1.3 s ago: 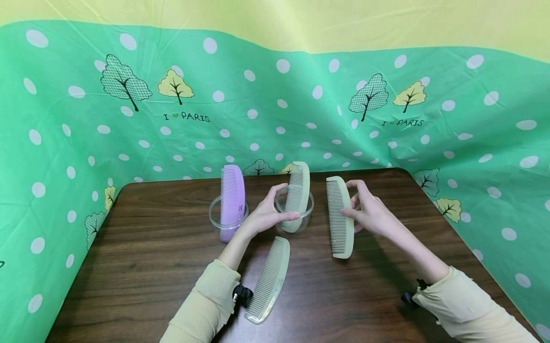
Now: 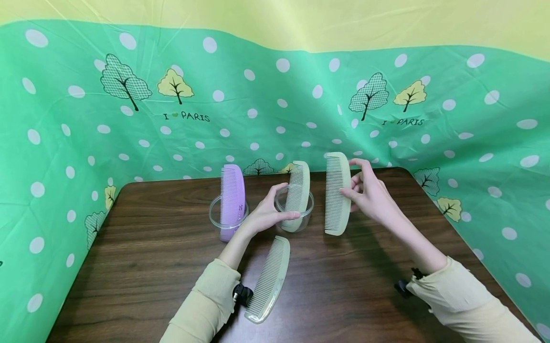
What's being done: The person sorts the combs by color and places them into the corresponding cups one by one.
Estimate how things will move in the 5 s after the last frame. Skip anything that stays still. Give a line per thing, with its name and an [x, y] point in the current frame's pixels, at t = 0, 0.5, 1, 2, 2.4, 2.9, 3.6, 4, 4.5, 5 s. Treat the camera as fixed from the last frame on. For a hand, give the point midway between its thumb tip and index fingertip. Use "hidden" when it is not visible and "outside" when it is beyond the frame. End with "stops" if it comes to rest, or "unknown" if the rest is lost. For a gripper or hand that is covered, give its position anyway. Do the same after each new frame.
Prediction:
pale green comb: [338, 193] [333, 185] [327, 175] [319, 167] [314, 168] [307, 175] [303, 182] [302, 187] [300, 191] [299, 192]
right hand: [352, 175] [348, 166] [344, 157] [338, 150] [333, 152] [325, 157] [320, 164] [319, 169] [316, 175] [316, 177]

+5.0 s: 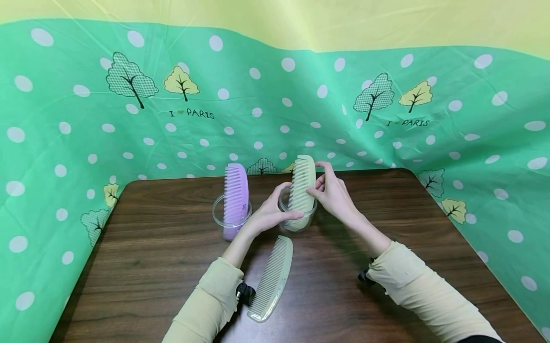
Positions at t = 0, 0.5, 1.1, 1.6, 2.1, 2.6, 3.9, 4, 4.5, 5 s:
right hand: [320, 177] [319, 179] [323, 177] [327, 178] [327, 186] [317, 200] [287, 250] [285, 254] [281, 275] [283, 288]

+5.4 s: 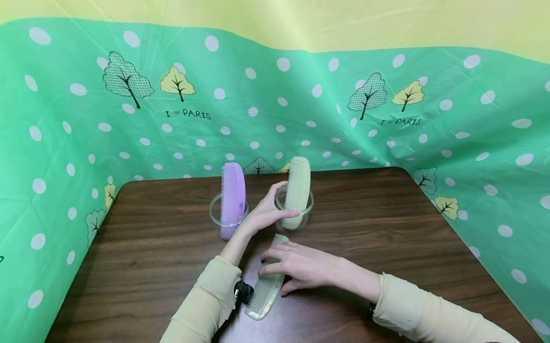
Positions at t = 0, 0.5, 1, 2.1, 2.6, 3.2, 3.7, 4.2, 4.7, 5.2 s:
pale green comb: [270, 277] [270, 277] [270, 275] [270, 272] [270, 271] [273, 271] [276, 270] [278, 266] [279, 261] [280, 253]
right hand: [279, 288] [279, 289] [278, 287] [276, 282] [279, 277] [281, 281] [288, 274] [293, 265] [296, 259] [299, 249]

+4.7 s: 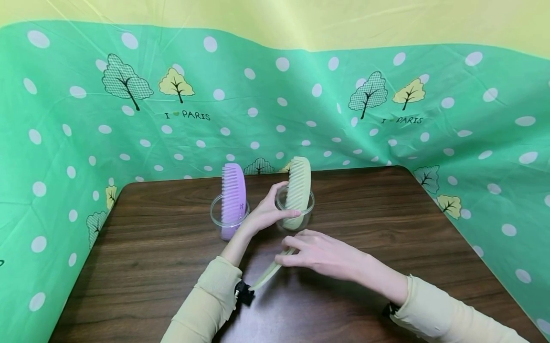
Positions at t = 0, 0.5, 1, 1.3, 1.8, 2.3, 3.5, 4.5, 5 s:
pale green comb: [279, 262] [280, 254] [282, 239] [287, 229] [296, 210] [305, 194] [311, 171] [306, 174] [304, 176]
right hand: [296, 260] [299, 250] [301, 238] [305, 230] [315, 211] [323, 195] [329, 167] [321, 172] [320, 174]

